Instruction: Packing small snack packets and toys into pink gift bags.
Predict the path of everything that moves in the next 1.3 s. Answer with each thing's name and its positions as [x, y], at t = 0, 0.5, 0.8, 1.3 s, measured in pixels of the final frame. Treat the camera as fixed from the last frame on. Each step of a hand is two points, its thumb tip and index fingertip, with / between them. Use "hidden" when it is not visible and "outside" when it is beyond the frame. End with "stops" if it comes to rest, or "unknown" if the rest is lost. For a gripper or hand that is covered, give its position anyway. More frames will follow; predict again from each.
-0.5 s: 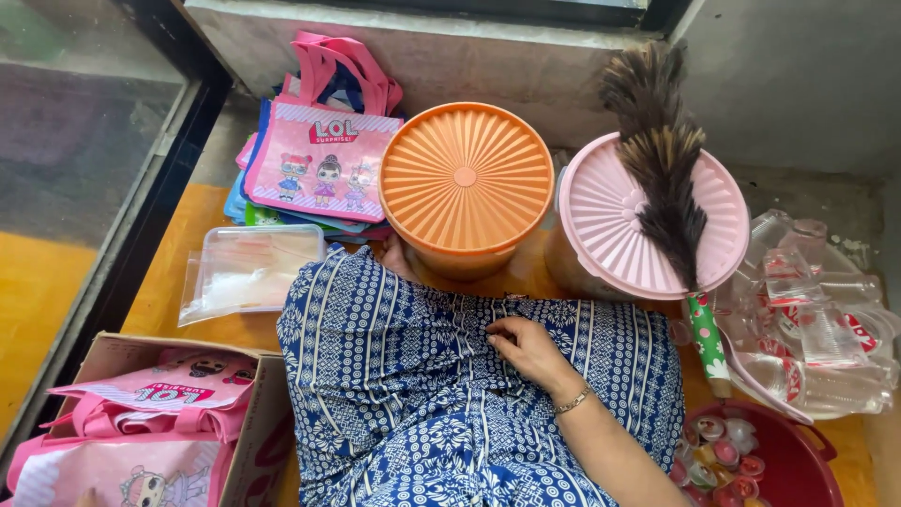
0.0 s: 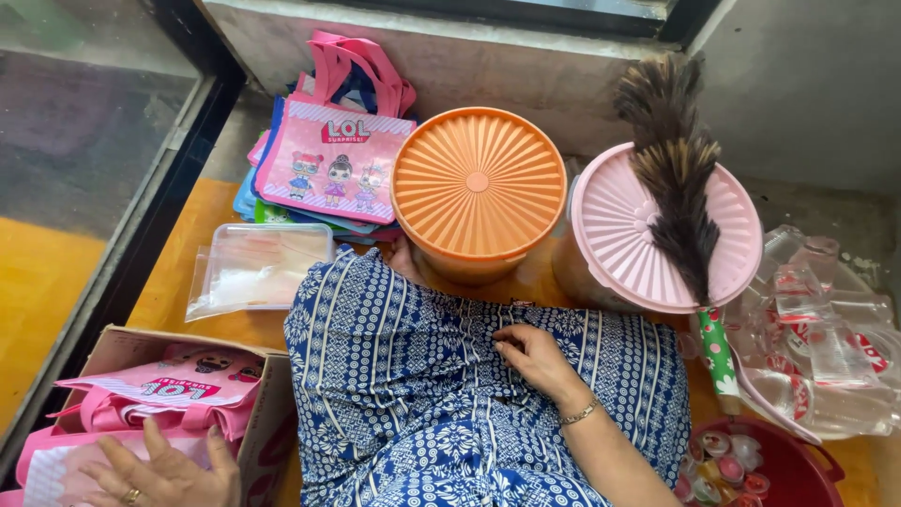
left hand: [213, 426]/[149, 418] [261, 268]/[252, 255] [274, 242]/[254, 234] [286, 240]/[280, 229]
right hand: [500, 350]/[494, 339] [495, 338]/[486, 328] [492, 330]/[485, 324] [486, 329]/[479, 324]

